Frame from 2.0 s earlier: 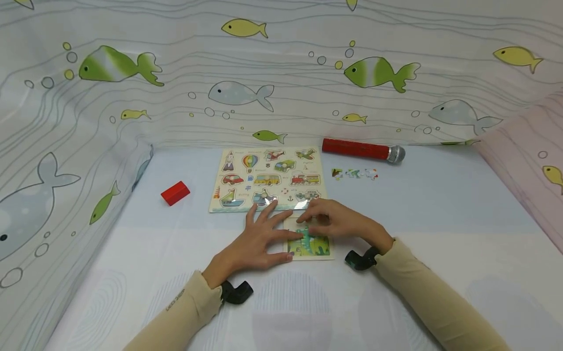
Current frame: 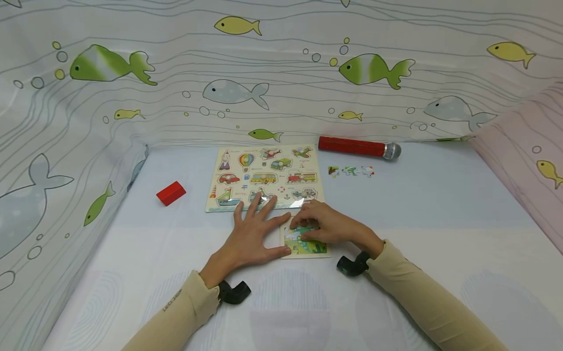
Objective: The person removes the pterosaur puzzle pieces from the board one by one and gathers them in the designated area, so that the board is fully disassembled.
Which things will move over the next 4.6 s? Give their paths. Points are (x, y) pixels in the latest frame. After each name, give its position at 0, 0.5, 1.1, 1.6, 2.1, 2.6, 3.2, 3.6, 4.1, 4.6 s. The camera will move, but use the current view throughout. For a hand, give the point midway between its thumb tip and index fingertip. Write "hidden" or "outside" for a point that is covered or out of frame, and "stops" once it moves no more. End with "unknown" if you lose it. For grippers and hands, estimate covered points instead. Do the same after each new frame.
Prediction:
pale blue jigsaw edge piece: (292, 235) (292, 235) (292, 234) (292, 234) (291, 234) (292, 230) (307, 208) (323, 197) (331, 193) (334, 190)
right hand: (291, 236) (291, 236) (291, 236) (291, 235) (290, 233) (290, 227) (307, 205) (324, 193) (332, 189) (335, 186)

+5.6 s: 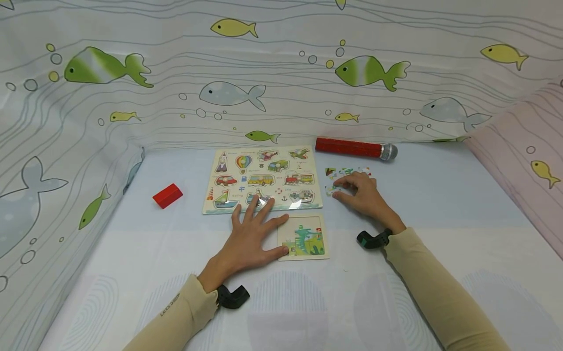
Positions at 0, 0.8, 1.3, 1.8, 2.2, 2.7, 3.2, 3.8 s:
right hand: (330, 191) (330, 187) (331, 185) (326, 185) (303, 219) (299, 232) stops

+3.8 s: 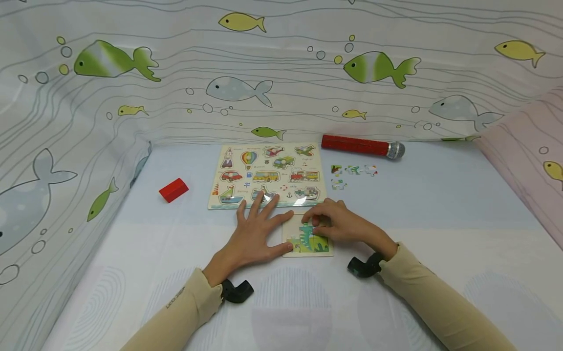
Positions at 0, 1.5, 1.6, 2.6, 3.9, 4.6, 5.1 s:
teal jigsaw piece: (306, 232) (305, 229) (305, 229) (331, 206) (354, 191) (354, 186) (354, 186)
right hand: (303, 230) (303, 226) (302, 225) (328, 197) (353, 182) (353, 177) (350, 189)

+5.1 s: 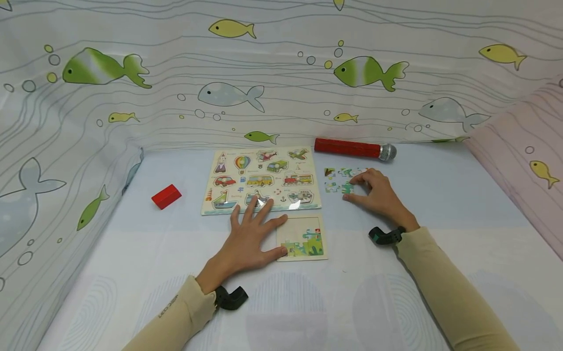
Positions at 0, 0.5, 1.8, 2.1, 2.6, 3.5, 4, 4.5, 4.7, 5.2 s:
blue-green jigsaw piece with red spot: (315, 235) (315, 235) (315, 235) (314, 235) (313, 235) (312, 235) (313, 234) (322, 219) (328, 213) (346, 202)
right hand: (343, 192) (344, 189) (315, 228) (309, 241) (307, 241) (307, 239) (307, 235) (318, 221) (325, 215) (342, 202)

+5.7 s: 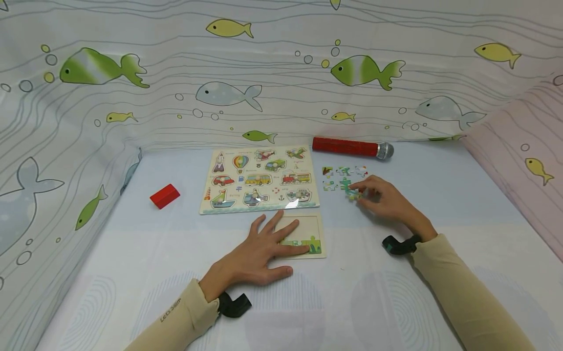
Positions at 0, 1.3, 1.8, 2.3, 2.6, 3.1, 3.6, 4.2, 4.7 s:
blue-green jigsaw piece with red spot: (354, 194) (362, 187) stops
right hand: (350, 195) (363, 188) (364, 185) (364, 184) (365, 182) (357, 182) (307, 227) (286, 243) (284, 242)

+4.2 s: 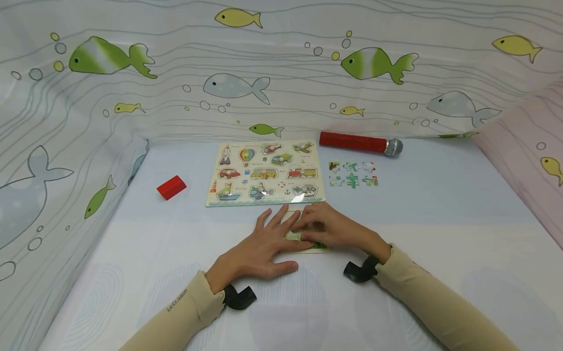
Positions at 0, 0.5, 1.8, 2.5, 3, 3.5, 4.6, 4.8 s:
green jigsaw piece with dark corner: (293, 237) hidden (293, 241) (293, 241) (293, 241) (293, 241) (334, 204) (336, 203)
left hand: (301, 254) (292, 252) (285, 239) stops
right hand: (291, 237) (290, 236) (287, 241) (288, 240) (287, 241) (287, 235) (330, 197) (333, 197)

